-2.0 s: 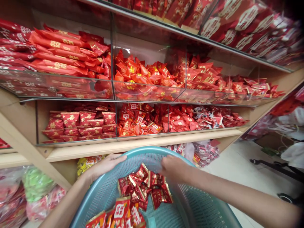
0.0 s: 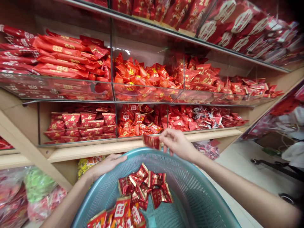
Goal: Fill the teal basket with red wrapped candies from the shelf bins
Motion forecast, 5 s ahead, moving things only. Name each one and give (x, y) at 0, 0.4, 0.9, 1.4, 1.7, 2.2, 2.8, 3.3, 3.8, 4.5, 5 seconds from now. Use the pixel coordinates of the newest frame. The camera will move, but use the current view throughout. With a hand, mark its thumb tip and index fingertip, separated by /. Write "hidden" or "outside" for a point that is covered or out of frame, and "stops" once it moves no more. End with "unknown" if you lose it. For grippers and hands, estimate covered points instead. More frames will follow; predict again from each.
red gold-edged wrapped candy: (152, 141) (152, 175) (151, 181) (146, 185) stops
red gold-edged wrapped candy: hidden hidden hidden hidden hidden (146, 111) (151, 114) (155, 150) (148, 170) stops
right hand: (160, 139)/(161, 141) (157, 167)/(160, 168) (158, 175)/(161, 181) (142, 181)/(138, 173) (137, 176)/(138, 169) (147, 121)/(146, 117) (150, 116)/(151, 115) (157, 152)/(158, 152) (154, 168)/(152, 166) (151, 128)/(154, 122) (154, 129)/(157, 121)

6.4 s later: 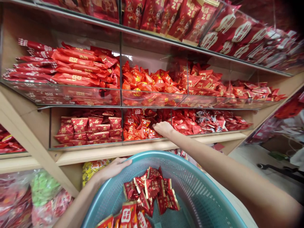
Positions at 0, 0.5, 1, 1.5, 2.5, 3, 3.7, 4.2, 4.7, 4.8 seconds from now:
teal plastic basket: (161, 198) (161, 199) (161, 200) (161, 205) (156, 207) (156, 208) (155, 206) (155, 206) (154, 204) (154, 204)
red gold-edged wrapped candy: hidden (158, 124) (164, 128) (159, 167) (163, 176) (173, 185) (168, 189) (168, 195) stops
left hand: (133, 161)/(137, 164) (133, 160)/(137, 164) (132, 161)/(137, 163) (134, 161)/(137, 163) (128, 166)/(132, 169) stops
right hand: (157, 127)/(155, 128) (157, 124)/(158, 124) (165, 125)/(168, 130) (163, 162)/(168, 167) (166, 170)/(170, 178) (176, 183)/(181, 190) (174, 197)/(179, 208) (162, 130)/(161, 131) (155, 126)/(154, 124) (155, 125)/(154, 125)

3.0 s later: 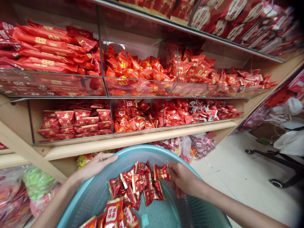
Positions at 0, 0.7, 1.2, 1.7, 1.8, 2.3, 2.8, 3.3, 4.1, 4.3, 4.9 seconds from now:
red gold-edged wrapped candy: (161, 172) (157, 176) (153, 184) stops
red gold-edged wrapped candy: hidden hidden hidden hidden hidden hidden hidden (148, 110) (148, 113) (147, 145) (154, 170)
right hand: (166, 170)/(170, 176) (164, 183)/(168, 192) (152, 121)/(152, 122) (147, 117)/(146, 116) (147, 117)/(146, 116) (148, 116)/(147, 117) (148, 112)/(147, 114) (150, 110)/(149, 112) (157, 116)/(154, 117) (159, 149)/(158, 151) (167, 174)/(170, 177)

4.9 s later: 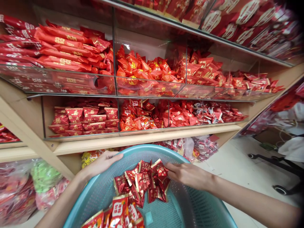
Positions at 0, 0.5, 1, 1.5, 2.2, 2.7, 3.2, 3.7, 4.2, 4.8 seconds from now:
teal plastic basket: (151, 193) (151, 192) (151, 190) (150, 191) (152, 192) (151, 194) (151, 192) (152, 191) (149, 186) (152, 189)
red gold-edged wrapped candy: hidden hidden hidden (154, 114) (152, 149) (143, 159) (131, 175) (134, 179) stops
red gold-edged wrapped candy: hidden hidden hidden hidden hidden hidden hidden hidden (154, 110) (148, 141)
left hand: (124, 156)/(129, 157) (124, 156)/(129, 158) (124, 155)/(129, 157) (123, 155)/(128, 158) (124, 155)/(129, 158) (125, 155)/(130, 159) (125, 156)/(129, 160) (125, 155)/(130, 158) (124, 154)/(126, 163) (126, 154)/(129, 161)
right hand: (172, 174)/(175, 177) (172, 173)/(174, 176) (165, 152)/(164, 154) (158, 120)/(154, 118) (155, 150)/(154, 148) (144, 162)/(145, 157) (137, 176)/(135, 176) (155, 116)/(154, 115) (158, 109)/(156, 110) (157, 136)/(158, 139)

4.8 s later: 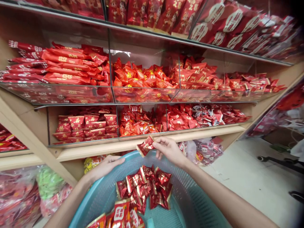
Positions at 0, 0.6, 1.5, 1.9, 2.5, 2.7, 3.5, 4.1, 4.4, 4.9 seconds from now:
teal plastic basket: (152, 196) (150, 199) (148, 195) (151, 191) (150, 189) (151, 190) (151, 199) (148, 199) (149, 198) (151, 194)
red gold-edged wrapped candy: (146, 146) (147, 171) (144, 174) (144, 174) (144, 174) (144, 174) (144, 174) (144, 174) hidden hidden
red gold-edged wrapped candy: hidden hidden hidden hidden (148, 115) (149, 116) (143, 163) (135, 173) stops
right hand: (155, 141)/(156, 144) (151, 165)/(149, 166) (151, 160)/(148, 163) (151, 120)/(147, 114) (152, 116)/(148, 113) (154, 114)/(150, 112) (145, 158)/(141, 159) (132, 161)/(131, 159) (139, 176)/(137, 168) (148, 120)/(147, 120)

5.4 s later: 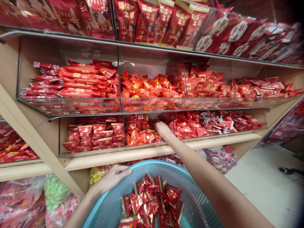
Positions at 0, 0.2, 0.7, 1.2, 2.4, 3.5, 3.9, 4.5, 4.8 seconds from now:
teal plastic basket: (156, 202) (156, 201) (157, 202) (160, 211) (159, 216) (159, 201) (157, 198) stops
red gold-edged wrapped candy: hidden hidden (158, 124) (161, 175) (161, 183) (164, 182) stops
right hand: (156, 126)/(154, 128) (157, 125)/(155, 127) (160, 120)/(157, 120) (167, 172)/(165, 172) (170, 180)/(167, 184) (150, 118)/(148, 120) (143, 119)/(141, 123) (153, 123)/(149, 117) (154, 119)/(151, 119)

